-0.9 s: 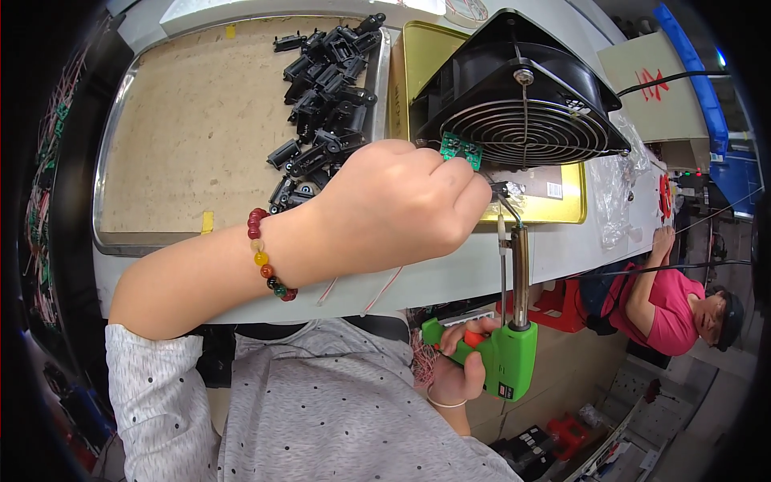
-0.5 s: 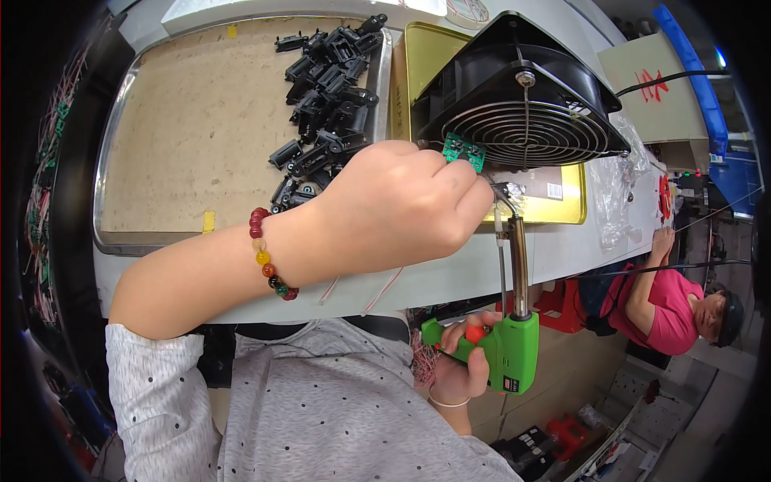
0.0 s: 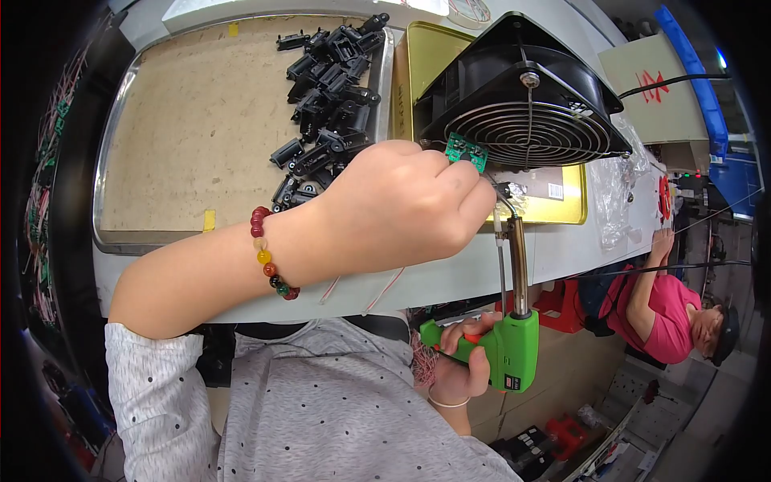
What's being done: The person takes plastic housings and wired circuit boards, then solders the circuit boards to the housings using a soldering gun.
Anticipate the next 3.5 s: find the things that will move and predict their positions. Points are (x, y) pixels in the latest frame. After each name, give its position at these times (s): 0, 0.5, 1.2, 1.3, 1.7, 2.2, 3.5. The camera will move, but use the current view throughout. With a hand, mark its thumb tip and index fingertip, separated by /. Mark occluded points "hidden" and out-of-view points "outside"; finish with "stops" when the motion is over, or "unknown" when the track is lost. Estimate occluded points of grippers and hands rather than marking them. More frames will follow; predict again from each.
green soldering gun: (514, 342) (518, 336) (525, 346) (526, 346) (528, 343) stops
right hand: (480, 352)/(486, 311) (488, 350)/(489, 310) (492, 360)/(497, 316) (494, 359)/(498, 315) (495, 358)/(499, 312) (503, 357)/(502, 310) (505, 348)/(510, 310)

